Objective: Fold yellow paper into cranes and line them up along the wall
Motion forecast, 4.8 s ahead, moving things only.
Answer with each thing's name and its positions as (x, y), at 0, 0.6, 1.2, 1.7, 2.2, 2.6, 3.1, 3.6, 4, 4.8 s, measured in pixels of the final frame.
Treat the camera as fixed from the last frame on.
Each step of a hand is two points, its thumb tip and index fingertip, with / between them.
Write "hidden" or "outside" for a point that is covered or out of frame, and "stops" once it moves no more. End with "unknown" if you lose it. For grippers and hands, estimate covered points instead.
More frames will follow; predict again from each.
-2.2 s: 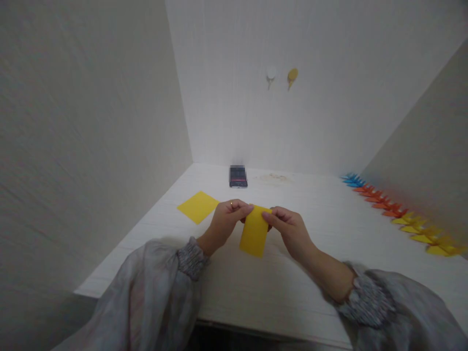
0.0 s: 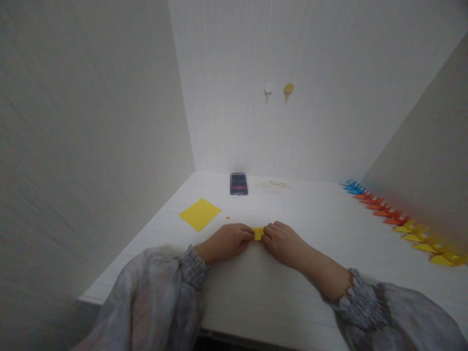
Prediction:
folded yellow paper: (258, 234) (256, 237) (260, 237) (259, 237) (260, 239) (255, 238) (255, 239) (259, 232) (254, 221) (260, 235)
left hand: (249, 242)/(260, 243) (250, 248)/(259, 244) (250, 245)/(255, 246) (250, 245)/(252, 248) (263, 249)/(263, 234) (251, 244)/(249, 236) (249, 234)/(247, 230) (260, 227)/(255, 226) (253, 215)/(255, 219) (248, 217)/(256, 228)
right hand: (263, 241)/(265, 244) (265, 251)/(258, 241) (266, 247)/(262, 227) (271, 236)/(263, 231) (265, 242)/(257, 236) (266, 241)/(258, 237) (263, 241)/(257, 237) (264, 234)/(264, 221) (259, 221)/(257, 224) (266, 230)/(259, 223)

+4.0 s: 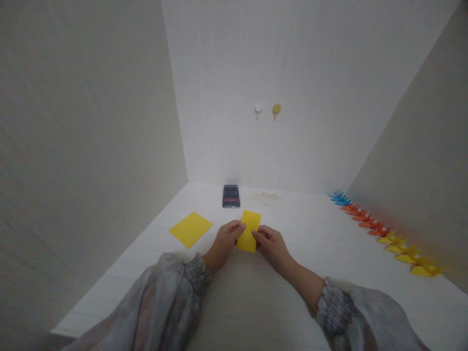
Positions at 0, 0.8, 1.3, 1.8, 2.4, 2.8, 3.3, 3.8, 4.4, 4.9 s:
folded yellow paper: (249, 231) (255, 246) (252, 242) (258, 244) (258, 245) (258, 244) (258, 244) (257, 245) (255, 242) (259, 245)
left hand: (247, 226)/(249, 230) (242, 227)/(250, 238) (249, 240)/(248, 237) (253, 244)/(249, 238) (251, 241)/(249, 240) (252, 242)/(251, 241) (251, 241)/(251, 241) (249, 240)/(247, 243) (247, 236)/(246, 240) (249, 239)/(246, 244)
right hand: (253, 231)/(251, 234) (260, 240)/(253, 233) (264, 236)/(254, 227) (259, 234)/(258, 239) (261, 234)/(259, 243) (261, 234)/(259, 242) (261, 234)/(259, 242) (261, 235)/(258, 244) (265, 230)/(258, 237) (263, 233)/(258, 241)

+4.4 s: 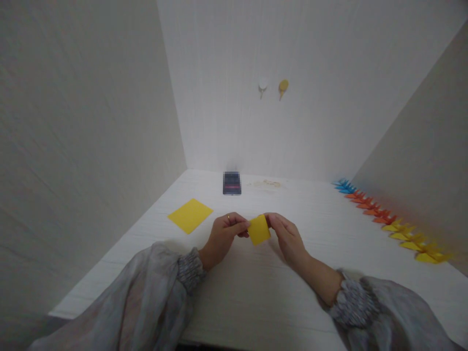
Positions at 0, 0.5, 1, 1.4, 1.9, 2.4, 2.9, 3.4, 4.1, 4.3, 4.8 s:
folded yellow paper: (259, 229) (262, 232) (256, 244) (253, 237) (247, 224) (252, 238) (244, 225) (255, 232) (260, 231) (257, 232) (246, 242)
left hand: (250, 223)/(248, 227) (252, 226)/(249, 231) (257, 231)/(254, 231) (253, 224)/(248, 226) (244, 214)/(241, 217) (253, 225)/(249, 228) (242, 215)/(239, 219) (249, 217)/(248, 225) (250, 223)/(254, 218) (250, 223)/(252, 221) (248, 225)/(248, 227)
right hand: (269, 217)/(261, 223) (267, 220)/(261, 228) (256, 231)/(253, 239) (259, 228)/(261, 239) (264, 219)/(261, 227) (258, 226)/(258, 235) (267, 220)/(268, 228) (259, 225)/(261, 232) (262, 222)/(261, 228) (259, 223)/(257, 226) (254, 238)/(252, 225)

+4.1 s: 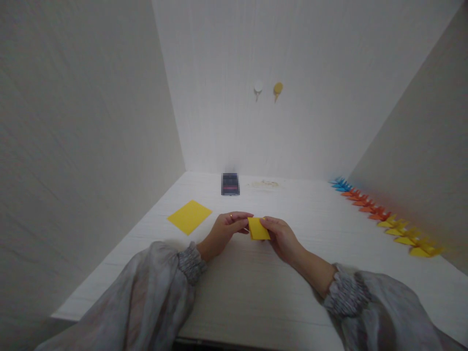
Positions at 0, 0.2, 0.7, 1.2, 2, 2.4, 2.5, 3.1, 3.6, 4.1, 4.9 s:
folded yellow paper: (258, 229) (256, 230) (245, 240) (251, 237) (250, 242) (249, 243) (249, 243) (249, 240) (249, 240) (249, 239) (251, 236)
left hand: (248, 221)/(253, 217) (248, 221)/(250, 219) (246, 223)/(246, 226) (251, 226)/(252, 231) (250, 229)/(254, 235) (251, 227)/(252, 235) (252, 227)/(252, 234) (251, 224)/(250, 231) (250, 222)/(249, 232) (252, 226)/(251, 228) (252, 225)/(250, 226)
right hand: (260, 220)/(259, 226) (257, 221)/(256, 224) (253, 236)/(251, 223) (259, 228)/(254, 224) (263, 235)/(254, 235) (264, 236)/(251, 236) (264, 236)/(251, 234) (255, 229)/(256, 229) (255, 228)/(257, 228) (255, 229)/(257, 226) (258, 224)/(262, 219)

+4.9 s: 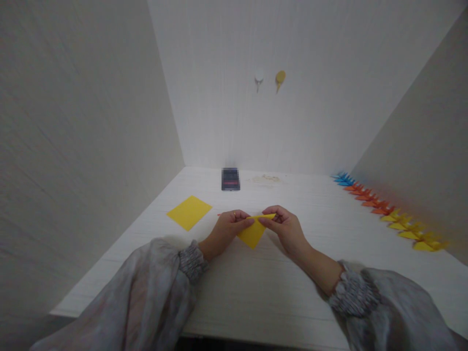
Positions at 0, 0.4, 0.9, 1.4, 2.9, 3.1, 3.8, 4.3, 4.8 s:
right hand: (260, 219)/(264, 214) (258, 222)/(262, 216) (260, 219)/(259, 218) (262, 218)/(260, 218) (270, 215)/(266, 213) (270, 213)/(266, 212) (263, 217)/(259, 219) (264, 217)/(260, 217) (268, 213)/(262, 214)

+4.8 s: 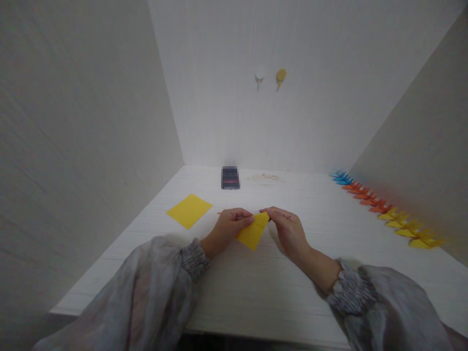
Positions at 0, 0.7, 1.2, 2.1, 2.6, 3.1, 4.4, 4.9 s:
left hand: (256, 219)/(254, 219) (257, 221)/(253, 223) (257, 220)/(254, 220) (255, 220)/(252, 219) (252, 215)/(250, 221) (255, 220)/(254, 221) (258, 227)/(257, 230) (256, 222)/(253, 223)
right hand: (267, 211)/(261, 212) (255, 221)/(255, 221) (259, 217)/(257, 218) (259, 215)/(257, 218) (260, 215)/(259, 217) (259, 218)/(257, 217) (273, 211)/(270, 212) (263, 214)/(263, 219)

